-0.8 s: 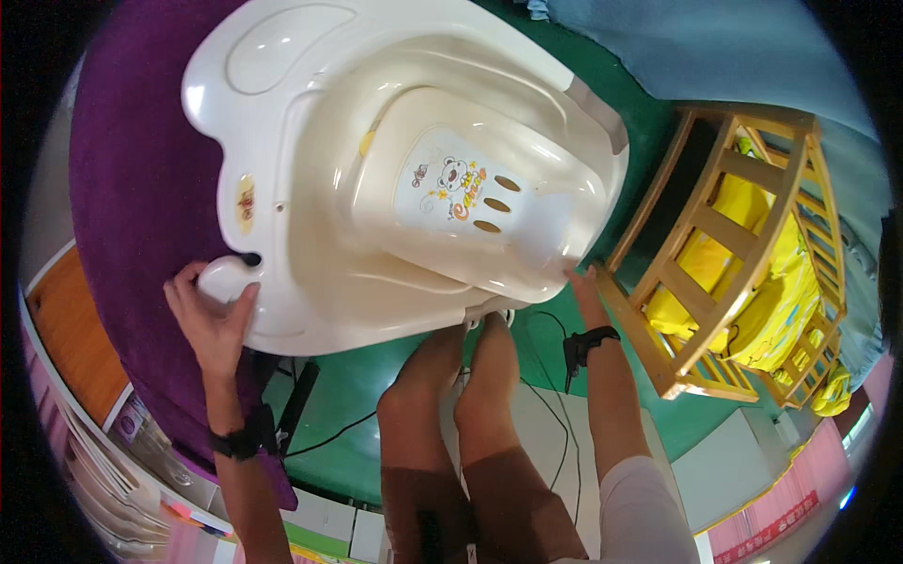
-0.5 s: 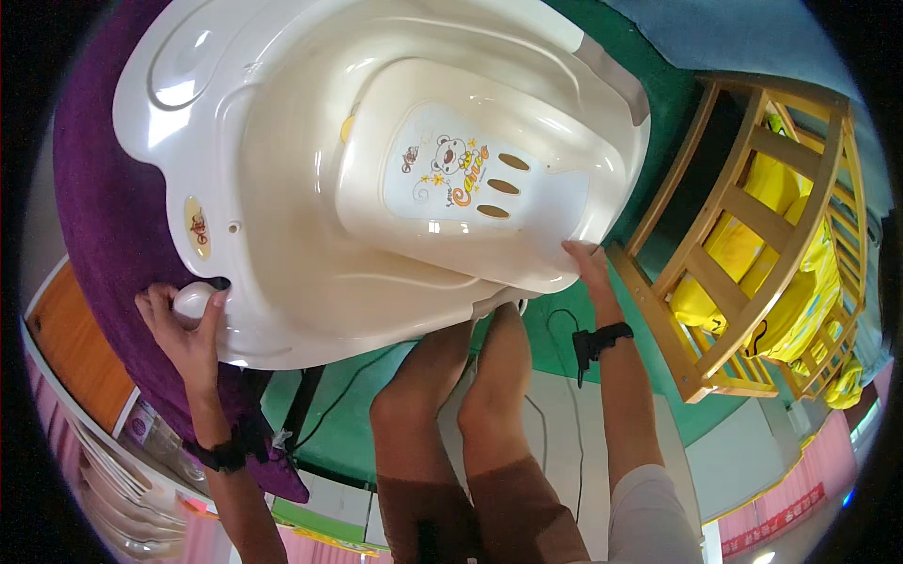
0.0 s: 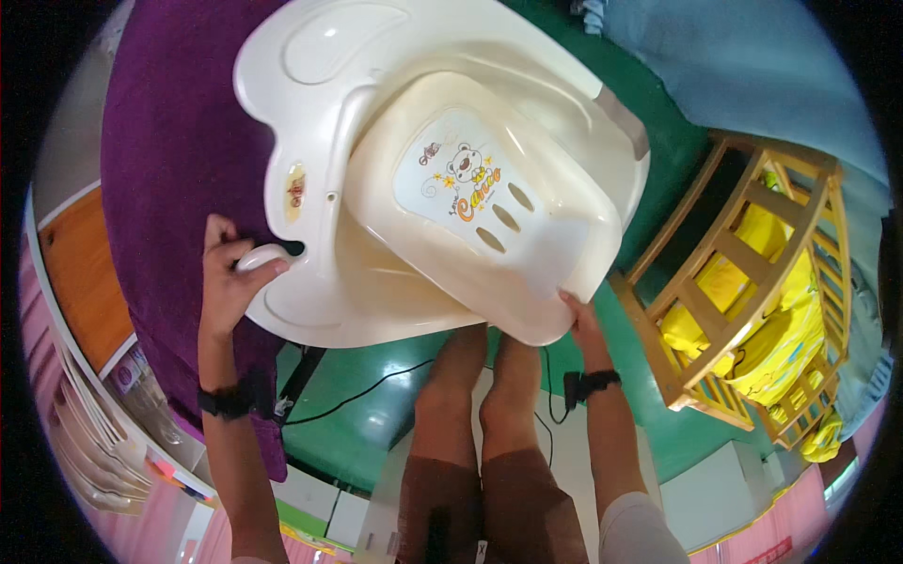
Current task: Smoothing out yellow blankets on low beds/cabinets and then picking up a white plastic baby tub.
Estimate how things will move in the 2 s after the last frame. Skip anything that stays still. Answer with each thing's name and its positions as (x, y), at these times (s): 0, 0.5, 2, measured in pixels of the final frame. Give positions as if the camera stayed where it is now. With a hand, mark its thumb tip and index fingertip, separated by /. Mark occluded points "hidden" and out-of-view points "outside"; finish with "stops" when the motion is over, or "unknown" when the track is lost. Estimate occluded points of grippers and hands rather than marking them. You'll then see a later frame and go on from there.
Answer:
white plastic baby tub: (346, 190) (309, 289) (173, 484)
cream baby bath support with bear print: (484, 207) (582, 377) hidden
left hand: (280, 263)/(244, 260) (356, 417)/(330, 372) (210, 539)/(206, 528)
right hand: (561, 290)/(561, 282) (673, 431)/(640, 404) unknown

